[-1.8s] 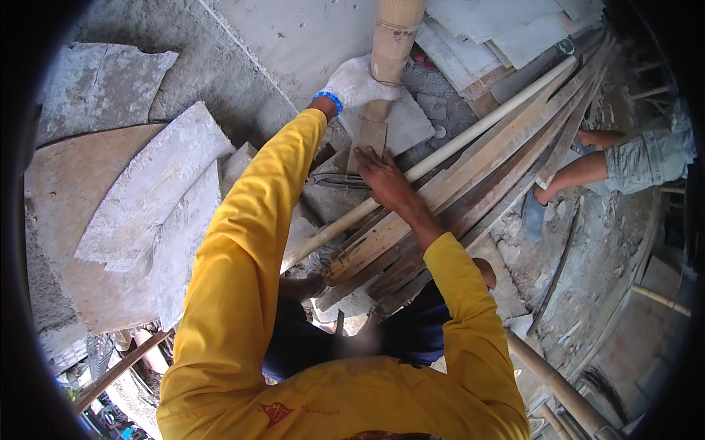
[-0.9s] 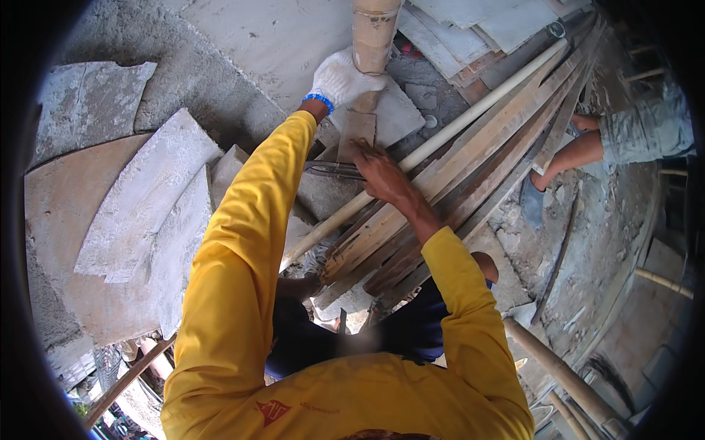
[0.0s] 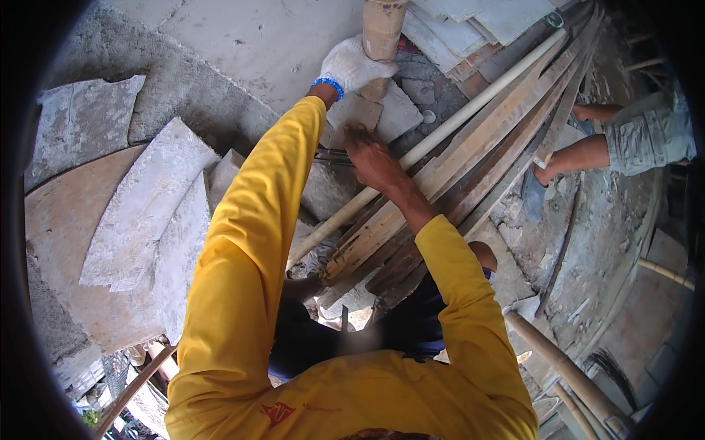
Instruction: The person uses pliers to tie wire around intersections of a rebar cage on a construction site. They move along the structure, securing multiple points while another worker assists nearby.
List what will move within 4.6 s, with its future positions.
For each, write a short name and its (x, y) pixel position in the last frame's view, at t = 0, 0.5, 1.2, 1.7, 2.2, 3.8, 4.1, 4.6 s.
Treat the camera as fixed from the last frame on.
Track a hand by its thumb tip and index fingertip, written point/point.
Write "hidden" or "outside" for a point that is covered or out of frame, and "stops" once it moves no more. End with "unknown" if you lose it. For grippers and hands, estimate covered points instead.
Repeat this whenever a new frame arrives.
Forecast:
metal pliers: (334, 157) (334, 157) (369, 164) (455, 191) (417, 168) (439, 200) (449, 169) outside
small brown wooden block: (360, 121) (359, 119) (372, 126) (394, 125) (388, 122) (339, 138) (325, 174) (329, 192)
left hand: (397, 71)/(379, 45) (388, 74)/(373, 49) (368, 128)/(357, 138) (389, 124)/(386, 125) (386, 120)/(382, 121) (340, 122)/(333, 123) (325, 162)/(315, 160) (377, 276)/(378, 245)
right hand: (357, 158)/(348, 136) (363, 158)/(350, 130) (406, 160)/(396, 149) (449, 205)/(436, 199) (403, 173)/(398, 179) (419, 215)/(435, 209) (420, 189)/(434, 181) (358, 13)/outside

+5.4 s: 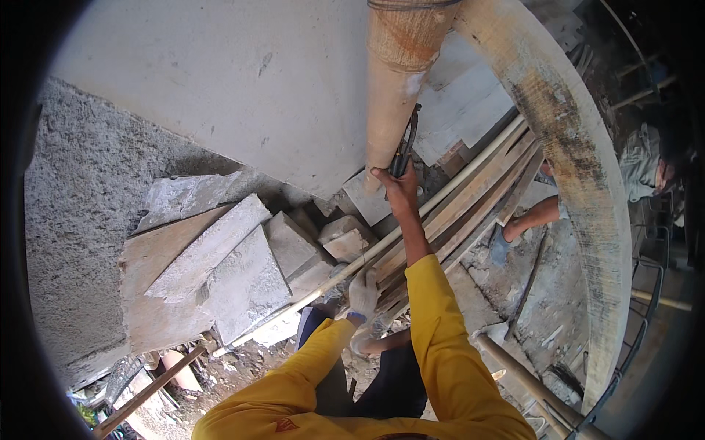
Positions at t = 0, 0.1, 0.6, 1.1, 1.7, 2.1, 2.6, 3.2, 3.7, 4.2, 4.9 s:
metal pliers: (404, 145) (399, 142) (405, 321) outside outside outside outside outside outside outside outside
thin piece of tie wire: hidden hidden hidden hidden (625, 212) (602, 178) (618, 208) hidden hidden hidden hidden
left hand: (372, 270)/(374, 268) (361, 282)/(360, 277) (599, 334)/(613, 276) (579, 198)/(570, 193) (624, 214)/(630, 187) (591, 183)/(585, 167) (615, 211)/(610, 194) (602, 361)/(596, 350) (594, 360)/(586, 354) stops
right hand: (372, 170)/(385, 154) (376, 172)/(388, 156) (383, 342)/(403, 330) outside outside outside outside outside outside outside (555, 439)/(547, 438)

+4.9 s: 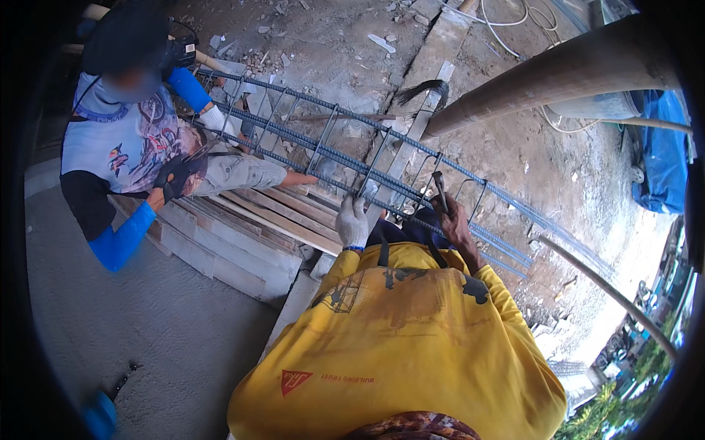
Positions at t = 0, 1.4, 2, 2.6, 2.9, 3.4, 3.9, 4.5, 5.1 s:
metal pliers: (442, 194) (346, 161) (359, 158) (364, 156) (362, 174) (369, 211) (385, 217) (444, 215) (440, 221)
thin piece of tie wire: hidden (347, 187) (351, 197) (358, 196) (357, 195) (357, 204) (367, 202) (366, 201) (360, 202)
right hand: (435, 203)/(436, 203) (349, 172)/(356, 171) (360, 173)/(365, 171) (362, 168)/(370, 169) (361, 188)/(371, 184) (376, 227)/(365, 216) (380, 222)/(382, 199) (439, 227)/(452, 218) (365, 213)/(363, 197)

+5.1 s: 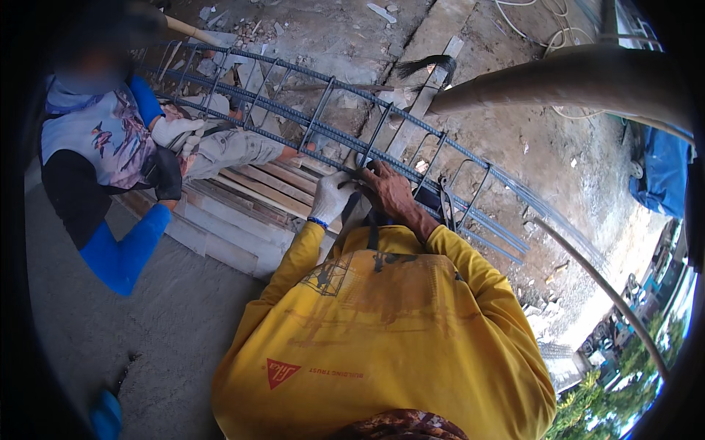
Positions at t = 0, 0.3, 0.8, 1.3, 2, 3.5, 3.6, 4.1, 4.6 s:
right hand: (363, 190)/(361, 174) (354, 191)/(360, 177) (362, 177)/(359, 181) (362, 177)/(365, 181) (368, 203)/(360, 190) (359, 182)/(364, 174) stops

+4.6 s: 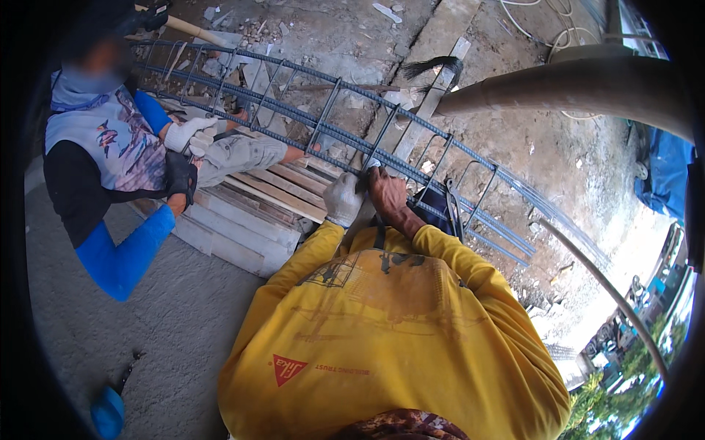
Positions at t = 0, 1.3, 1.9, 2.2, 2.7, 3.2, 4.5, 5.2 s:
left hand: (362, 185)/(355, 181) (367, 179)/(360, 179) (367, 176)/(360, 177) (368, 178)/(360, 180) (358, 170)/(361, 173) (363, 179)/(362, 185) (351, 186)/(356, 183) (356, 184)/(359, 182)
right hand: (373, 179)/(376, 175) (376, 178)/(379, 162) (372, 173)/(369, 162) (372, 170)/(382, 165) (372, 177)/(373, 179) (368, 180)/(370, 181) (363, 179)/(363, 185) (359, 180)/(364, 182)

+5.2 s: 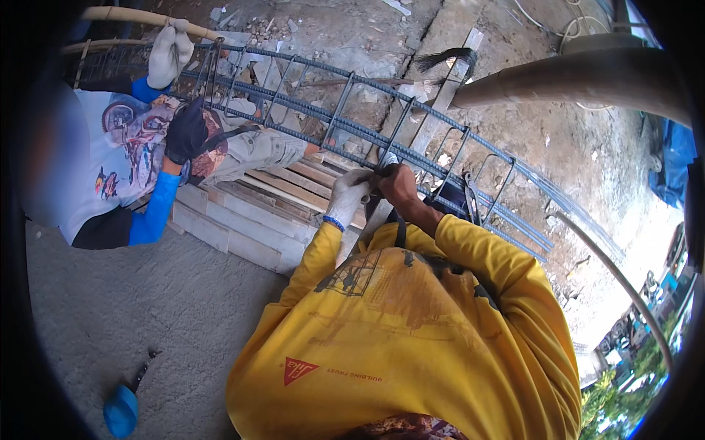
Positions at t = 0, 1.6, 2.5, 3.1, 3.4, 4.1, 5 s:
metal pliers: (470, 198) (470, 198) (470, 198) (472, 195) (472, 189) (401, 219) (373, 217)
left hand: (372, 180)/(375, 177) (374, 165)/(385, 153) (344, 160)/(345, 144) (380, 158)/(377, 149) (397, 167)/(370, 163) (367, 178)/(369, 181) (367, 203)/(370, 195)
right hand: (375, 175)/(380, 177) (363, 176)/(364, 174) (374, 171)/(364, 174) (468, 214)/(480, 201) (473, 215)/(479, 204) (392, 226)/(386, 215) (365, 228)/(355, 220)

